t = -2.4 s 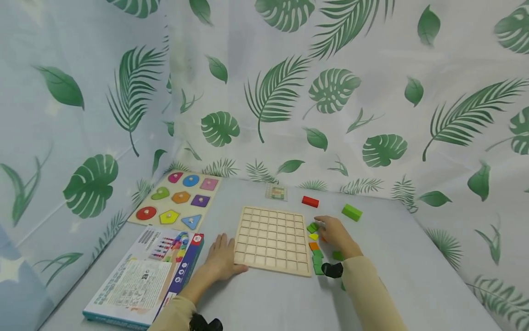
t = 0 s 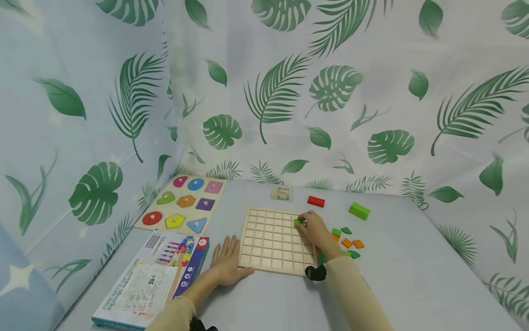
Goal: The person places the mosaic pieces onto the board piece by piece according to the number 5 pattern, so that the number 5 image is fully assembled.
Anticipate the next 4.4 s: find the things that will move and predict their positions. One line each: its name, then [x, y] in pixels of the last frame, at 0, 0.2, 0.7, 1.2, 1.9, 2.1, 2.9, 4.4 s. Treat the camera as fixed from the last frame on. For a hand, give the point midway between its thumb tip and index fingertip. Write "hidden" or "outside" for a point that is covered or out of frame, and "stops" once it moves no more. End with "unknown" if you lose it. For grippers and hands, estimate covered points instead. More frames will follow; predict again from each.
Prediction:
right hand: [306, 222] [305, 222] [304, 223] [304, 223] [320, 219] [326, 220] [343, 228] [341, 227]

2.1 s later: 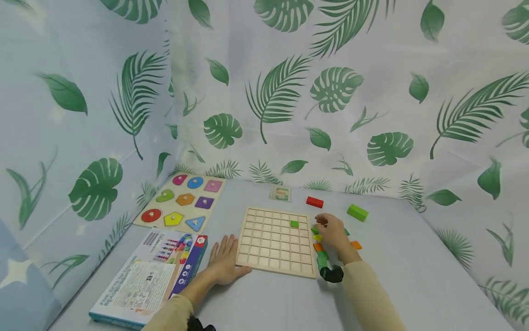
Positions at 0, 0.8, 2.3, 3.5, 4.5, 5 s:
light green square tile: [334, 233] [334, 233] [330, 231] [296, 222] [285, 223] [285, 223]
right hand: [324, 221] [341, 228] [339, 227] [305, 218] [293, 219] [293, 220]

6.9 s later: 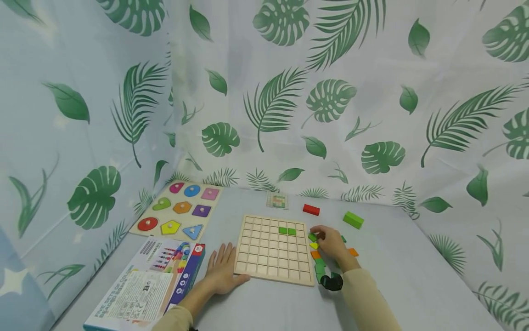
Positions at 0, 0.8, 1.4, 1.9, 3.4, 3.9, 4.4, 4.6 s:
light green square tile: [312, 237] [310, 233] [298, 227] [285, 226] [274, 229] stops
right hand: [323, 235] [321, 229] [307, 225] [295, 223] [286, 225] [306, 226] [326, 230] [333, 232]

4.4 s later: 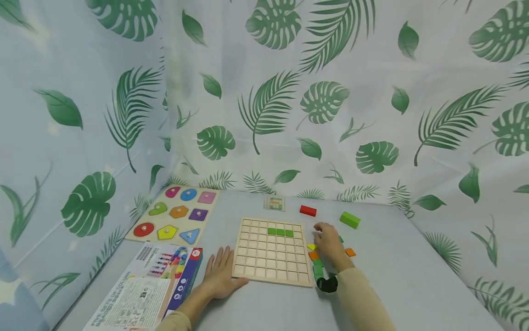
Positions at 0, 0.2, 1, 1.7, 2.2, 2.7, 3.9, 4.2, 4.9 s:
dark green quarter-circle tile: [341, 239] [340, 239] [335, 236] [334, 237] [332, 239] [322, 237] [282, 228] [273, 228] [261, 229]
right hand: [323, 230] [330, 232] [344, 234] [340, 234] [342, 236] [332, 233] [291, 225] [282, 224] [271, 225]

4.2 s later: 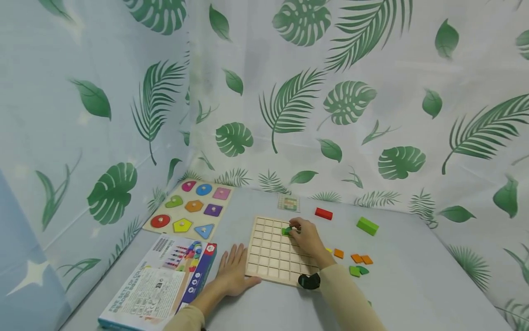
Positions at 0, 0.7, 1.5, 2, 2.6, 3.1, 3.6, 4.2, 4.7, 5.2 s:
dark green quarter-circle tile: [288, 229] [276, 229] stops
orange square tile: [339, 254] [339, 254] [339, 254] [339, 254] [339, 254] [339, 254] [339, 254] [338, 251] [338, 248] [319, 242]
right hand: [298, 226] [286, 226] [287, 225] [293, 225] [326, 232] [343, 240] [348, 244] [349, 250] [347, 244] [330, 238]

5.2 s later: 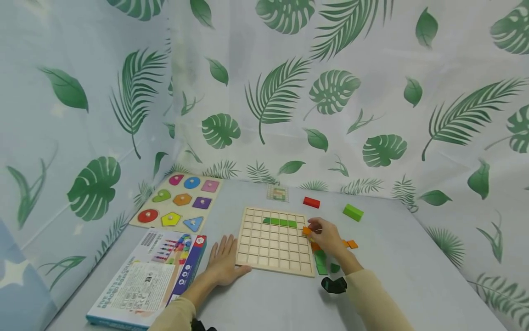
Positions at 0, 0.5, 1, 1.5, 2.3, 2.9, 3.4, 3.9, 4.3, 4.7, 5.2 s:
orange square tile: [307, 231] [289, 228] [274, 226] [265, 226] stops
right hand: [317, 226] [300, 224] [284, 222] [275, 221] [276, 221] [291, 221] [316, 226] [340, 231] [356, 235] [358, 242] [361, 242]

